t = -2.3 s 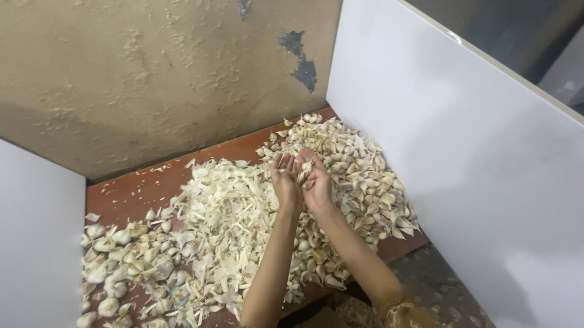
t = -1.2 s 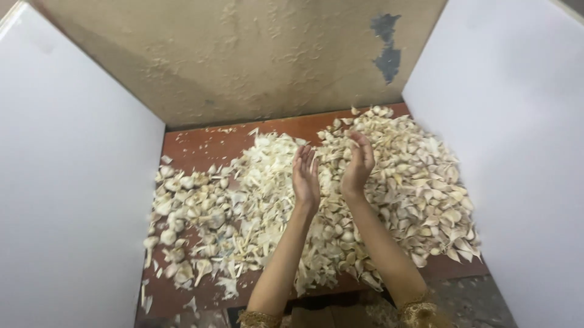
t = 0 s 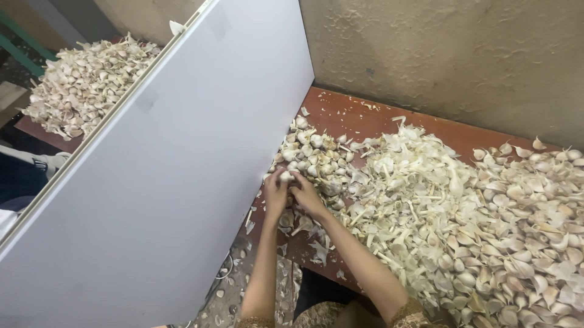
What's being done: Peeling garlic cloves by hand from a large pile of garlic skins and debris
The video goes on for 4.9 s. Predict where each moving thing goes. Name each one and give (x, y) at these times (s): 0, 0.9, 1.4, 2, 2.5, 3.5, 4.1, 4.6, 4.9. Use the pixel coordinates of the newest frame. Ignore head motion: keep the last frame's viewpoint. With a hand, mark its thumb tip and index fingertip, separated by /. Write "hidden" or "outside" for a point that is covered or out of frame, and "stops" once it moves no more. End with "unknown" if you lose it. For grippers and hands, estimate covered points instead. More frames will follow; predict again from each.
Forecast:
white garlic bulb: (287, 177) (439, 203) (435, 207) (422, 207) (422, 209) (425, 202) (420, 201) (420, 211) (425, 213)
left hand: (287, 182)/(284, 169) (429, 200)/(429, 193) (434, 205)/(436, 197) (414, 198)/(428, 205) (420, 196)/(432, 203) (417, 195)/(424, 191) (413, 197)/(422, 194) (419, 199)/(429, 208) (427, 201)/(437, 206)
right hand: (289, 191)/(286, 172) (451, 199)/(450, 191) (443, 200)/(445, 190) (447, 201)/(442, 196) (426, 209)/(428, 204) (430, 209)/(430, 212) (419, 212)/(421, 216) (423, 209)/(427, 204) (428, 207)/(432, 204)

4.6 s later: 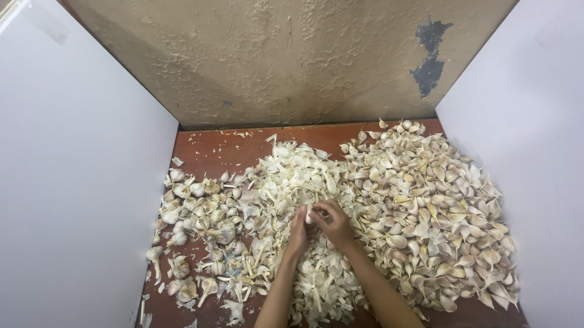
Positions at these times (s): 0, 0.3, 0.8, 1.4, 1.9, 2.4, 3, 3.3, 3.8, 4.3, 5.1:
left hand: (304, 206)/(316, 210) (311, 206)/(321, 206) (310, 207)/(319, 206) (305, 204)/(314, 203) (298, 200)/(308, 198) (291, 203)/(302, 199) (299, 203)/(310, 207) (302, 205)/(316, 210) (300, 205)/(315, 213) (303, 206)/(311, 207) (302, 206)/(314, 207)
right hand: (311, 214)/(314, 208) (315, 209)/(317, 206) (319, 207)/(319, 208) (316, 207)/(316, 208) (304, 222)/(307, 208) (307, 222)/(306, 220) (310, 215)/(310, 208) (312, 213)/(313, 209) (316, 212)/(315, 214) (323, 206)/(320, 206) (329, 198)/(325, 199)

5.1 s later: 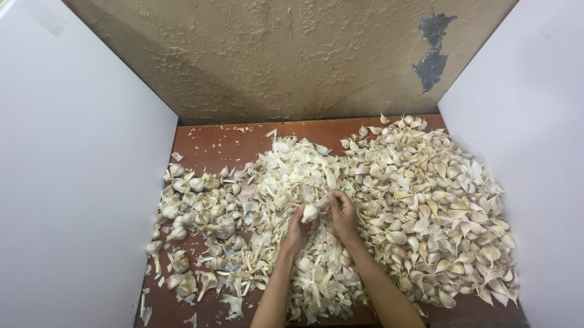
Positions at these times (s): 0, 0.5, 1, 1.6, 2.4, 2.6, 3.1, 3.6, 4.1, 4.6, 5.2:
left hand: (302, 202)/(314, 203) (304, 201)/(314, 201) (303, 200)/(315, 199) (312, 202)/(319, 201) (311, 201)/(318, 201) (309, 202)/(316, 201) (308, 202)/(315, 201) (307, 195)/(318, 194) (314, 208)/(321, 202) (300, 201)/(312, 197) (303, 202)/(307, 195)
right hand: (330, 195)/(325, 195) (321, 201)/(317, 200) (307, 214)/(307, 204) (316, 211)/(313, 210) (314, 212)/(311, 208) (314, 211)/(311, 209) (314, 210)/(314, 211) (308, 215)/(308, 201) (320, 202)/(317, 200) (324, 197)/(316, 200) (313, 207)/(313, 200)

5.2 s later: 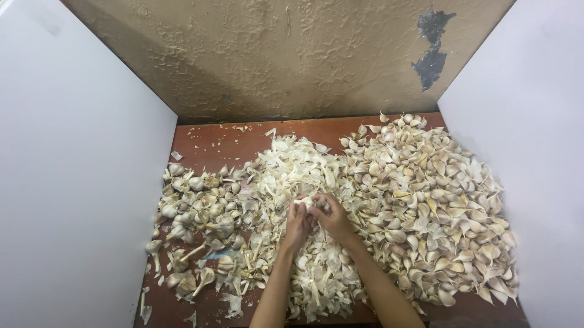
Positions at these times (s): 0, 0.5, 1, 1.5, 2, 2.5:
left hand: (302, 201)/(306, 195) (297, 200)/(305, 194) (321, 214)/(315, 195) stops

